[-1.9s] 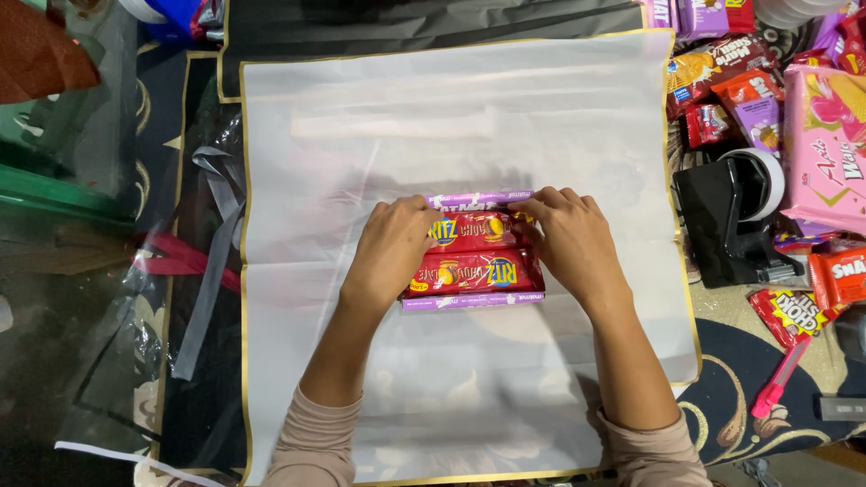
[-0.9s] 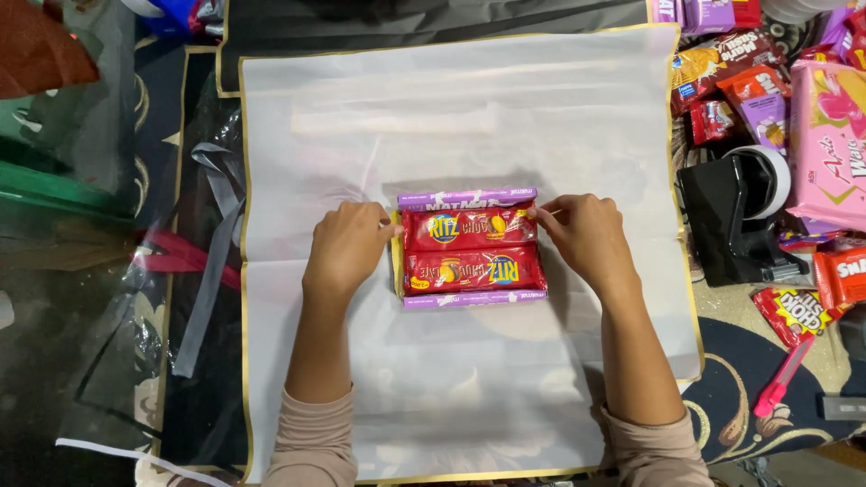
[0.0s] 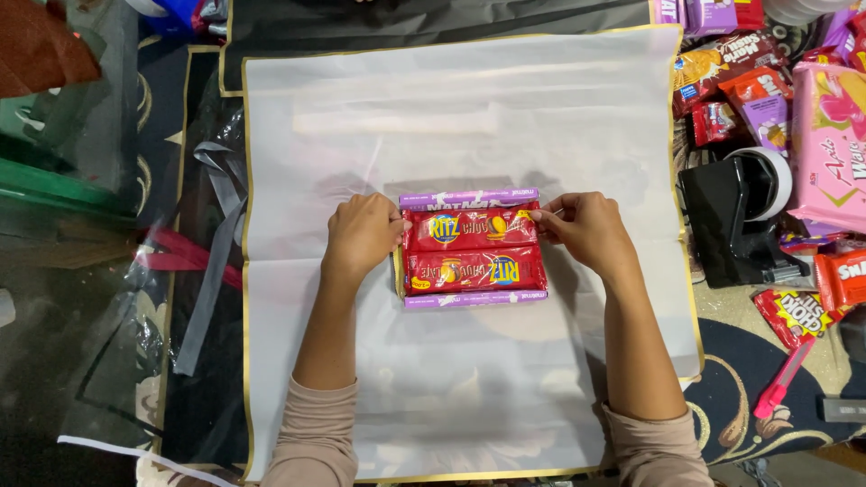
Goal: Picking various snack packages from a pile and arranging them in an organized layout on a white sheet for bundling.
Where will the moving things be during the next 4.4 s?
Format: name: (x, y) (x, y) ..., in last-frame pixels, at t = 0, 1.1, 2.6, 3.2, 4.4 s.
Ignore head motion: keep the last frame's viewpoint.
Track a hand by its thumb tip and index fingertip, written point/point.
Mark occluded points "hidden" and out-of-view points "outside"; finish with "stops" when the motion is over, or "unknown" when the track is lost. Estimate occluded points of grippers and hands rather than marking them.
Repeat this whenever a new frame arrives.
left hand: (403, 225)/(397, 240) (399, 224)/(397, 233) (397, 264)/(398, 261) (400, 266)/(397, 264) (391, 215)/(394, 212)
right hand: (535, 218)/(538, 219) (533, 219)/(537, 224) (544, 255)/(547, 261) (542, 252)/(546, 259) (540, 209)/(540, 212)

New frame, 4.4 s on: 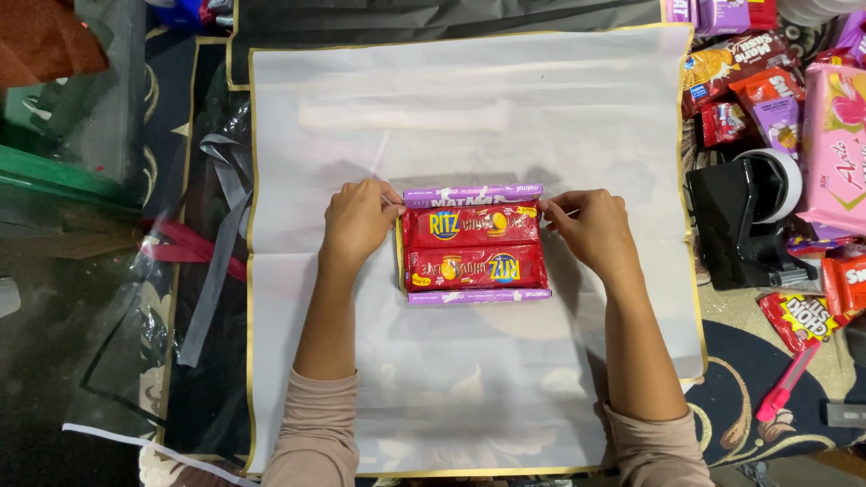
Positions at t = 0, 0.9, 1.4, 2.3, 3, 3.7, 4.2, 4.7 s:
left hand: (396, 210)/(398, 207) (395, 210)/(397, 214) (399, 231)/(399, 232) (452, 227)/(465, 215) (420, 232)/(427, 218) (419, 272)/(427, 253) (424, 272)/(428, 253) (430, 265)/(444, 241)
right hand: (545, 206)/(545, 209) (547, 215)/(547, 223) (542, 233)/(549, 238) (528, 232)/(530, 229) (542, 238)/(543, 235) (527, 288)/(521, 282) (515, 301)/(508, 292) (518, 265)/(514, 253)

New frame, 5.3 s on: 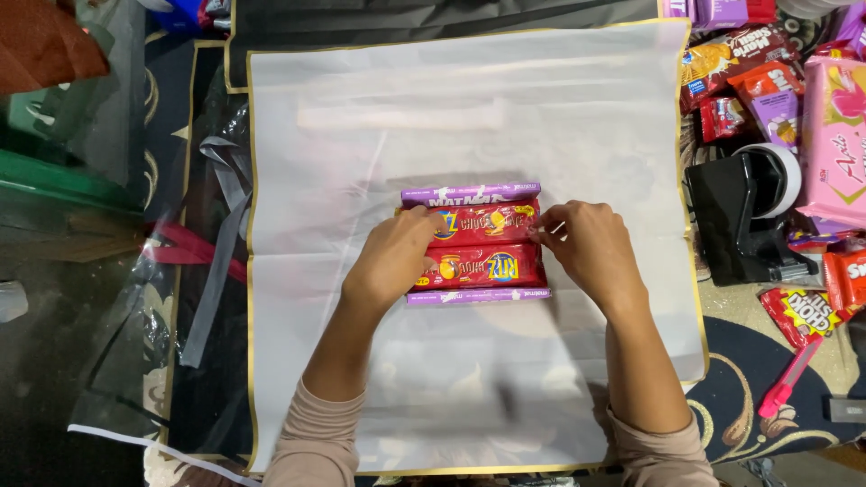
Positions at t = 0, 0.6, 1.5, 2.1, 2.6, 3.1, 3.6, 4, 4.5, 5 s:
brown Kue Sachima packet: hidden hidden hidden hidden hidden (835, 271) outside outside (800, 147) (796, 168)
orange and yellow Snaps packet: (847, 280) (847, 280) (847, 280) outside outside outside outside stops
left hand: (428, 265)/(443, 231) (472, 262)/(494, 226) (850, 256)/outside (825, 267)/outside (815, 272)/outside (809, 258)/(859, 191) (850, 237)/(864, 201) outside/(844, 226) (808, 145)/(792, 141) (801, 170)/(782, 151)
right hand: (541, 241)/(539, 233) (566, 256)/(558, 219) outside outside (783, 252)/(804, 252) (810, 266)/(839, 263) outside outside (838, 262)/(814, 243) (838, 266)/(813, 246)

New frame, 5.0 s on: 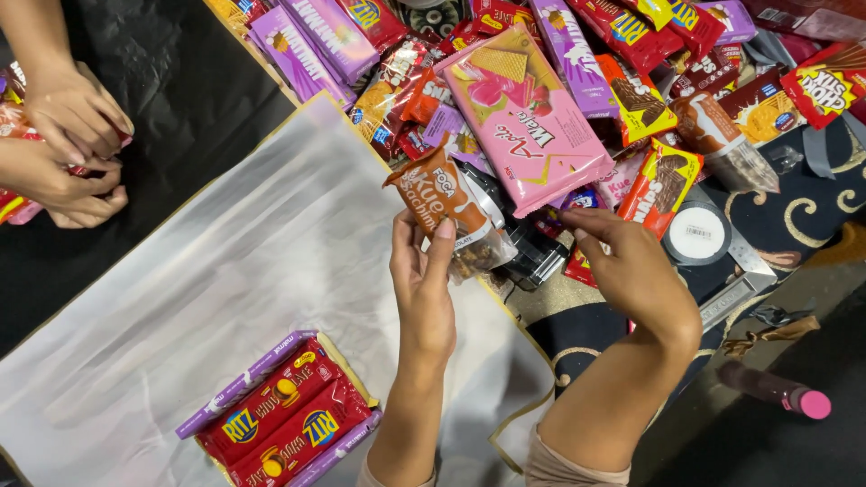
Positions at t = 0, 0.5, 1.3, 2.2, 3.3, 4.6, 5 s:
brown Kue Sachima packet: (451, 214) (465, 223) (488, 237) (391, 224) hidden hidden hidden
purple and yellow JellyGum packet: (568, 208) (667, 195) (456, 210) (337, 215) (416, 221) (443, 216) (432, 220)
red Biskuat packet: hidden (566, 212) (571, 213) (631, 225) (473, 203) (476, 224) (456, 236)
orange and yellow Snaps packet: (658, 192) (658, 192) (658, 192) (658, 192) (656, 194) (519, 209) (495, 234)
left hand: (448, 222)/(436, 199) (474, 228)/(471, 201) (485, 232)/(465, 202) (368, 231)/(346, 197) (459, 225)/(387, 196) (472, 226)/(414, 185) (501, 245)/(416, 185)
right hand: (582, 232)/(561, 215) (672, 189)/(699, 169) (601, 210)/(590, 198) (674, 217)/(672, 201) (617, 258)/(665, 238) (529, 230)/(539, 181) (512, 260)/(526, 180)

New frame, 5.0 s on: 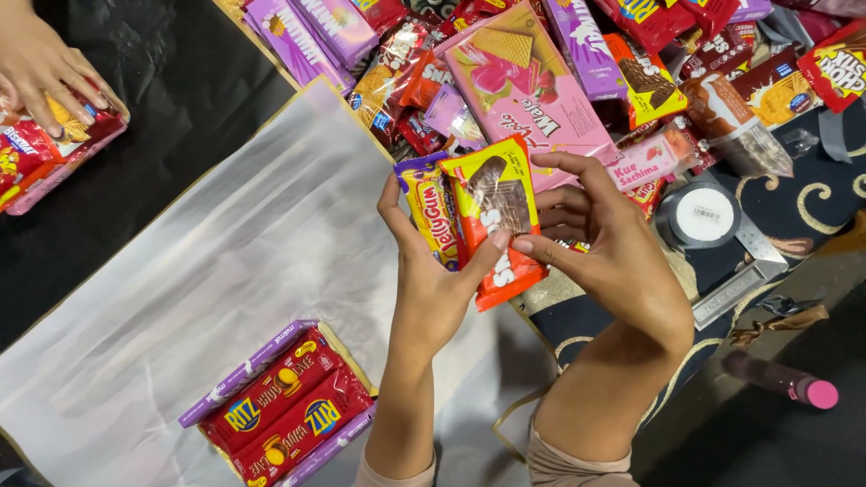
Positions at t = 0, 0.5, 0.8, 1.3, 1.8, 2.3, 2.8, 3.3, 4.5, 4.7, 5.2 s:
brown Kue Sachima packet: hidden hidden hidden (433, 233) (358, 299) (196, 424) (240, 445) (266, 419) (252, 448) (262, 436) (264, 435)
purple and yellow JellyGum packet: (432, 207) (423, 202) (417, 225) (393, 228) (320, 327) (148, 460) (208, 479) (233, 453) (221, 467) (228, 461) outside
red Biskuat packet: (457, 223) (464, 239) (469, 226) (458, 231) (389, 314) (348, 301) (359, 308) (371, 315) stops
orange and yellow Snaps packet: (497, 221) (499, 219) (511, 217) (497, 231) (411, 309) (354, 302) (369, 330) stops
left hand: (502, 232)/(415, 170) (438, 213)/(399, 168) (427, 229)/(361, 188) (393, 231)/(385, 195) (320, 332)/(296, 278) (126, 465)/(101, 423) (252, 471)/(166, 444) (281, 442)/(205, 422) (229, 470)/(169, 436) (237, 463)/(175, 428) (204, 479)/(130, 458)
right hand: (514, 247)/(529, 164) (512, 241)/(531, 142) (518, 242)/(517, 175) (507, 250)/(498, 202) (433, 332)/(412, 276) (366, 301)/(367, 245) outside/(238, 437) (185, 437)/(154, 398) outside/(247, 472) (275, 486)/(263, 461) (310, 392)/(306, 366)

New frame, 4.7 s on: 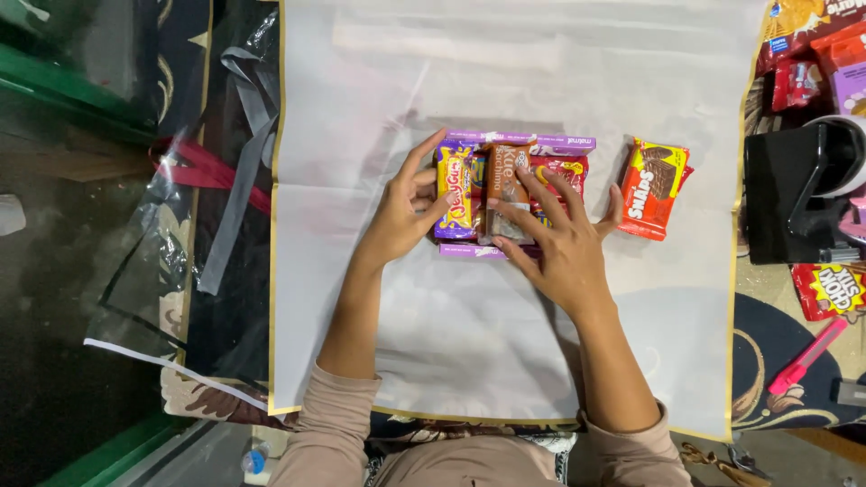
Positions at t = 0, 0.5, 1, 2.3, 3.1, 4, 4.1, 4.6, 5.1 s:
purple and yellow JellyGum packet: (455, 191) (409, 180) (423, 177) (410, 185) stops
red Biskuat packet: (686, 174) (686, 174) (671, 189) (659, 190) stops
orange and yellow Snaps packet: (651, 188) (656, 186) (642, 190) (566, 195) (557, 203) stops
left hand: (455, 199)/(440, 131) (420, 189)/(398, 122) (435, 183)/(424, 137) (490, 203)/(477, 146) (515, 264)/(536, 180) (531, 263)/(534, 180) (530, 263)/(534, 182) (529, 268)/(536, 182) (535, 257)/(521, 173)
right hand: (493, 237)/(495, 212) (609, 188)/(624, 167) (632, 191)/(694, 160) (549, 199)/(600, 148) (544, 201)/(563, 158) (547, 248)/(564, 170) (542, 246)/(556, 177) (541, 242)/(551, 192) (541, 245)/(556, 174)

